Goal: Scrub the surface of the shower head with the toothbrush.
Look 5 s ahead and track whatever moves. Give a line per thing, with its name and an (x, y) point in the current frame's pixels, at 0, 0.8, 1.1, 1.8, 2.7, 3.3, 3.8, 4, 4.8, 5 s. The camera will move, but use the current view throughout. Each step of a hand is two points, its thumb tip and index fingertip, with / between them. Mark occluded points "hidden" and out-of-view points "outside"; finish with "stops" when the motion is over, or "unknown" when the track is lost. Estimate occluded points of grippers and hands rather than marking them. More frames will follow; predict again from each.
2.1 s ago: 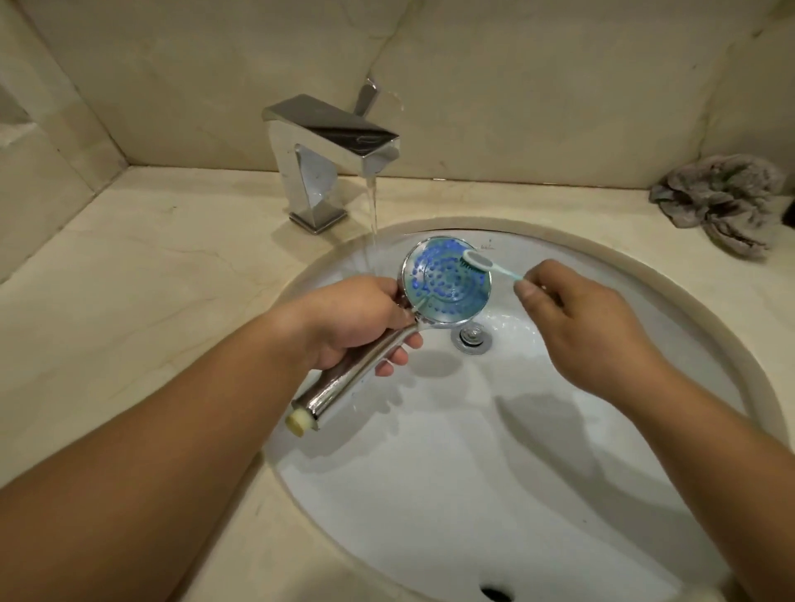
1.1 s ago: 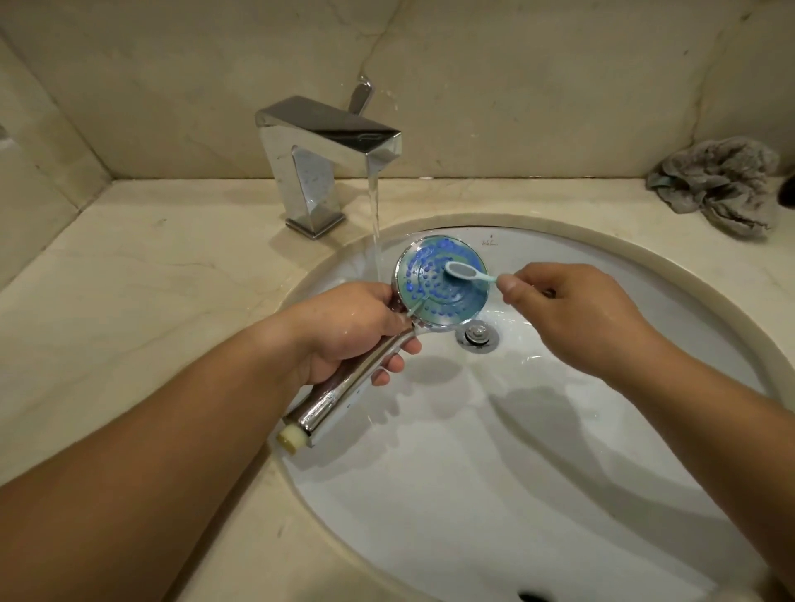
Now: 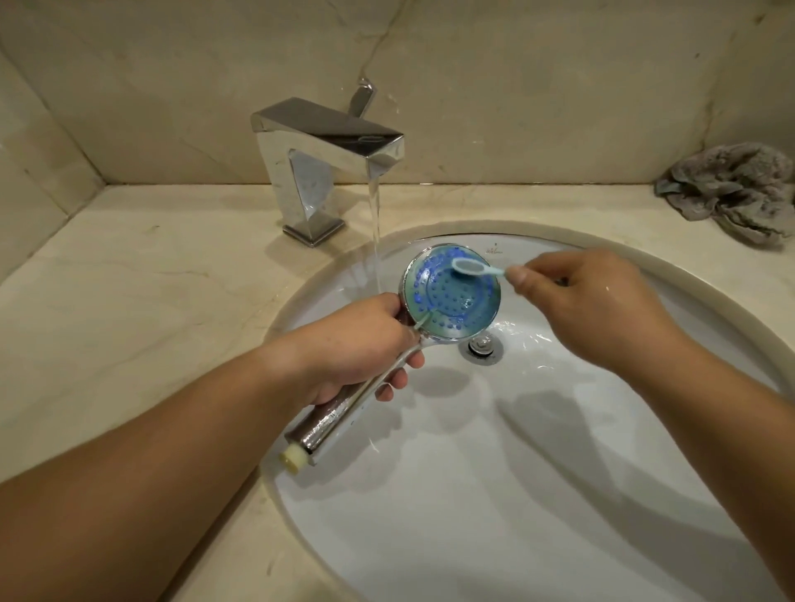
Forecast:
chrome shower head with teal face: (415, 340) (417, 343) (418, 344) (407, 331) (412, 335) (407, 324) (404, 324) (403, 326) stops
light blue toothbrush: (494, 271) (474, 272) (463, 283) (493, 286) (440, 308) (467, 303) (502, 268) (499, 277) (500, 269) (475, 297)
left hand: (408, 332)/(423, 332) (411, 336)/(426, 336) (412, 336)/(425, 336) (398, 325)/(416, 324) (407, 326)/(422, 322) (398, 321)/(416, 316) (395, 316)/(415, 316) (397, 319)/(416, 320) stops
right hand: (507, 262)/(509, 290) (489, 262)/(491, 289) (482, 267)/(484, 298) (510, 278)/(520, 306) (457, 281)/(464, 301) (483, 288)/(484, 300) (517, 266)/(524, 292) (516, 273)/(522, 299) (511, 261)/(518, 289) (492, 285)/(504, 313)

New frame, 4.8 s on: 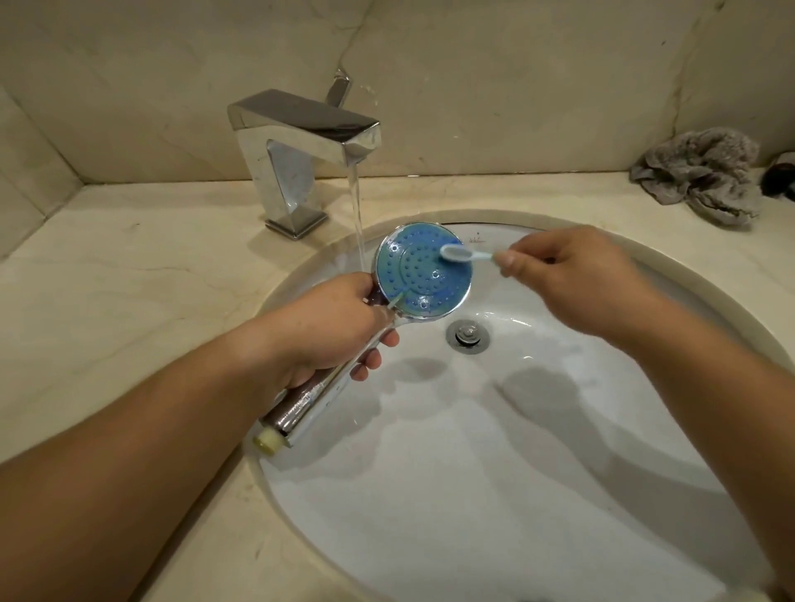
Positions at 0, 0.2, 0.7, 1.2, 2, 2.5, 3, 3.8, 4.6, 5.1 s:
chrome shower head with teal face: (390, 319) (391, 320) (397, 320) (398, 322) (400, 324) (393, 311) (397, 317) (367, 313) stops
light blue toothbrush: (481, 256) (457, 284) (458, 260) (491, 247) (459, 257) (450, 277) (445, 265) (416, 260) (383, 252) (391, 232)
left hand: (387, 308)/(401, 307) (387, 308)/(401, 306) (392, 309)/(403, 308) (393, 308)/(402, 306) (397, 309)/(406, 311) (385, 301)/(402, 298) (394, 318)/(410, 306) (350, 236)/(399, 275) (337, 209)/(387, 251) (341, 211)/(394, 265)
right hand: (492, 247)/(499, 274) (474, 271)/(486, 298) (473, 258)/(479, 284) (503, 241)/(506, 274) (474, 243)/(482, 274) (467, 265)/(480, 297) (461, 256)/(472, 288) (430, 256)/(427, 278) (390, 249)/(418, 270) (394, 226)/(423, 252)

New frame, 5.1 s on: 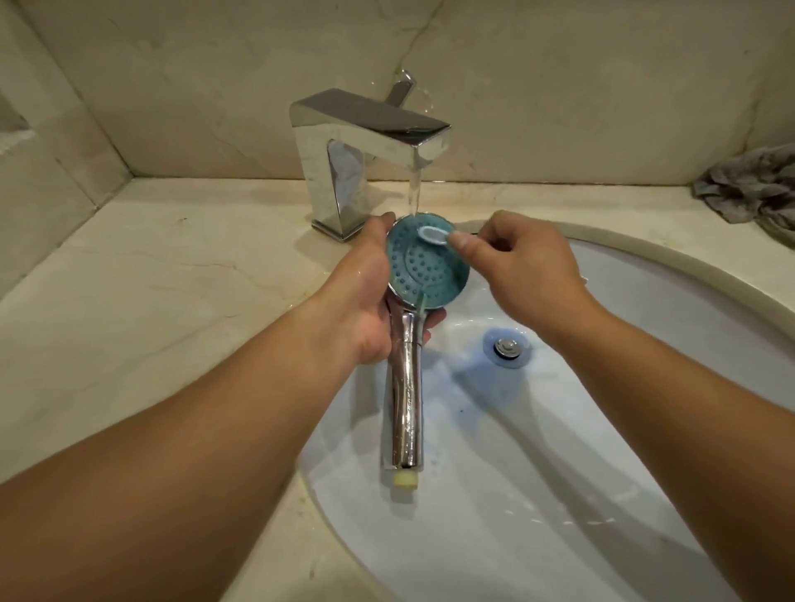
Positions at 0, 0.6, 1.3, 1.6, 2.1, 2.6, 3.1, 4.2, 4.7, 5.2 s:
light blue toothbrush: (445, 238) (425, 256) (456, 242) (429, 261) (439, 270) (428, 265) (428, 255) (453, 246) (441, 271) (441, 271)
left hand: (393, 214)/(440, 273) (389, 208)/(436, 266) (388, 204)/(432, 259) (393, 205)/(441, 263) (386, 202)/(432, 253) (394, 205)/(439, 260) (396, 204)/(441, 263) (389, 203)/(438, 261) (387, 203)/(437, 265) (386, 202)/(434, 256)
right hand: (449, 233)/(477, 261) (435, 248)/(466, 271) (458, 238)/(491, 268) (439, 247)/(464, 276) (449, 255)/(473, 283) (441, 254)/(465, 280) (437, 242)/(462, 267) (456, 242)/(477, 272) (451, 253)/(475, 283) (445, 259)/(473, 290)

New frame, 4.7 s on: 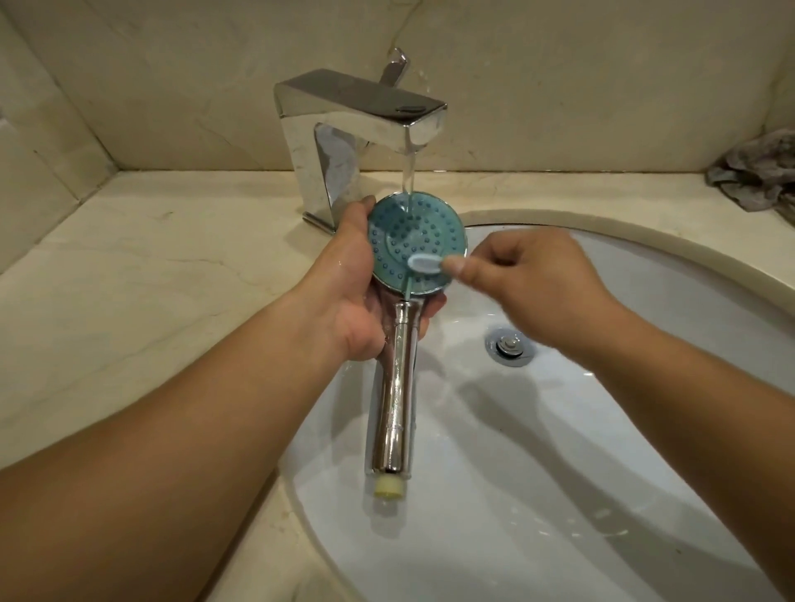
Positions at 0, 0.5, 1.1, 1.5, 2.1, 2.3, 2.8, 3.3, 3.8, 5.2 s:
chrome shower head with teal face: (402, 309) (401, 306) (402, 307) (402, 307) (401, 309) (400, 305) (400, 305) (401, 305) (399, 304) (392, 296)
light blue toothbrush: (439, 264) (438, 264) (453, 228) (435, 226) (417, 252) (426, 242) (466, 247) (454, 221) (427, 224) (421, 239)
left hand: (381, 193)/(435, 258) (379, 191)/(432, 250) (379, 192)/(433, 252) (382, 193)/(434, 252) (387, 191)/(440, 249) (382, 188)/(437, 243) (383, 199)/(437, 246) (388, 194)/(441, 242) (381, 193)/(434, 242) (365, 186)/(420, 233)
right hand: (448, 245)/(474, 277) (442, 251)/(472, 284) (454, 225)/(478, 260) (438, 221)/(463, 257) (426, 229)/(451, 263) (432, 222)/(454, 258) (486, 243)/(494, 271) (444, 217)/(501, 273) (423, 211)/(455, 261) (427, 224)/(475, 282)

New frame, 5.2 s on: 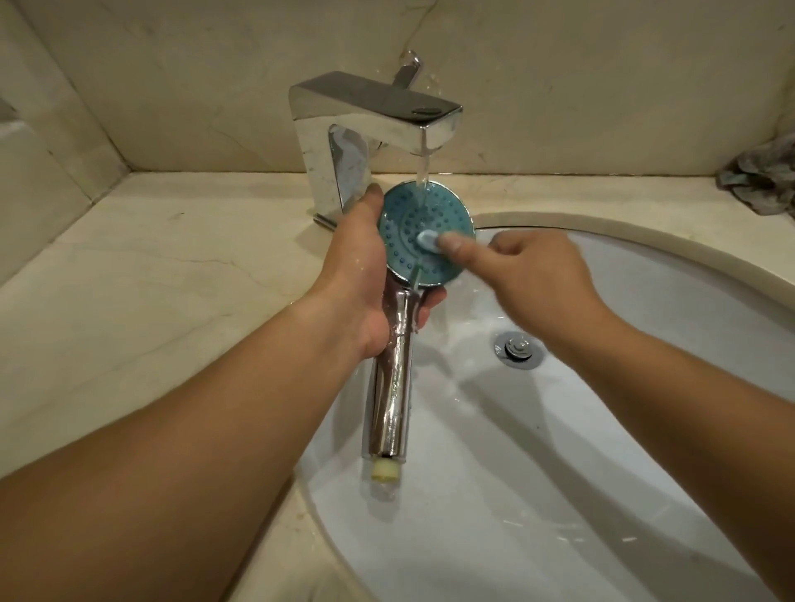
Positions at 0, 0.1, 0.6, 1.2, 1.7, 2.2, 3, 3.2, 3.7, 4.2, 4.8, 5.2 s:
light blue toothbrush: (434, 241) (427, 233) (449, 206) (418, 233) (438, 223) (478, 252) (472, 254) (420, 253) (408, 260) (410, 245) (428, 231) (502, 244)
left hand: (378, 188)/(432, 235) (378, 187)/(434, 235) (399, 188)/(448, 235) (398, 193)/(448, 250) (388, 190)/(446, 243) (404, 188)/(459, 251) (408, 189)/(455, 253) (410, 191)/(455, 255) (407, 198)/(454, 262) (408, 200)/(455, 262) (405, 194)/(454, 257) (408, 194)/(460, 253)
right hand: (440, 226)/(488, 284) (436, 221)/(484, 280) (445, 197)/(485, 262) (429, 209)/(466, 264) (443, 213)/(482, 272) (413, 257)/(460, 256) (407, 248)/(458, 264) (423, 235)/(475, 259) (417, 234)/(468, 273) (417, 225)/(466, 269) (432, 223)/(487, 255) (441, 253)/(478, 257)

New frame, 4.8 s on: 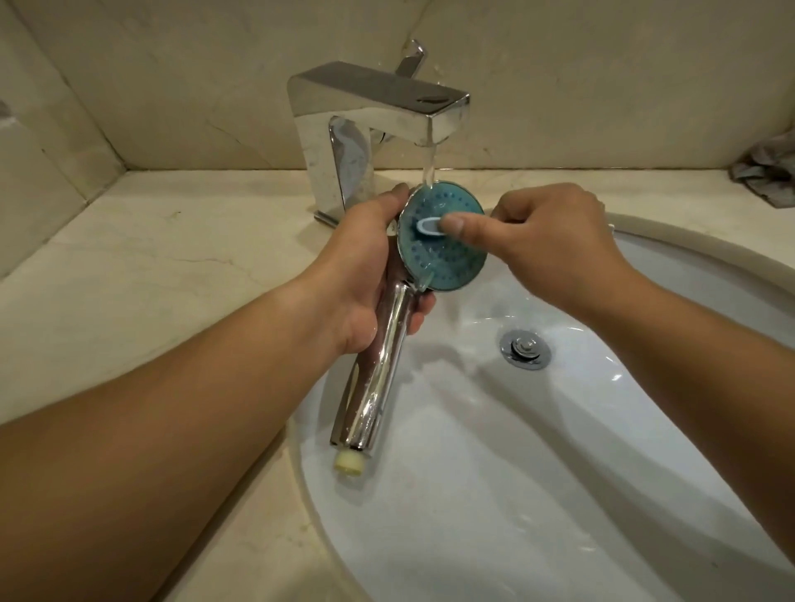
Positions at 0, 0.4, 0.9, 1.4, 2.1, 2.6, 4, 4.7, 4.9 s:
light blue toothbrush: (434, 226) (512, 238) (524, 225) (456, 216) (456, 209) (456, 208) (474, 242) (444, 271) (441, 281)
left hand: (409, 189)/(460, 254) (412, 188)/(467, 250) (411, 189)/(462, 247) (416, 192)/(463, 261) (418, 191)/(461, 262) (414, 192)/(463, 262) (392, 184)/(437, 237) stops
right hand: (439, 218)/(495, 252) (449, 248)/(486, 254) (454, 229)/(505, 240) (450, 207)/(504, 240) (453, 199)/(514, 239) (455, 199)/(505, 242) (472, 239)/(518, 249) (455, 271)/(507, 267) (455, 275)/(502, 268)

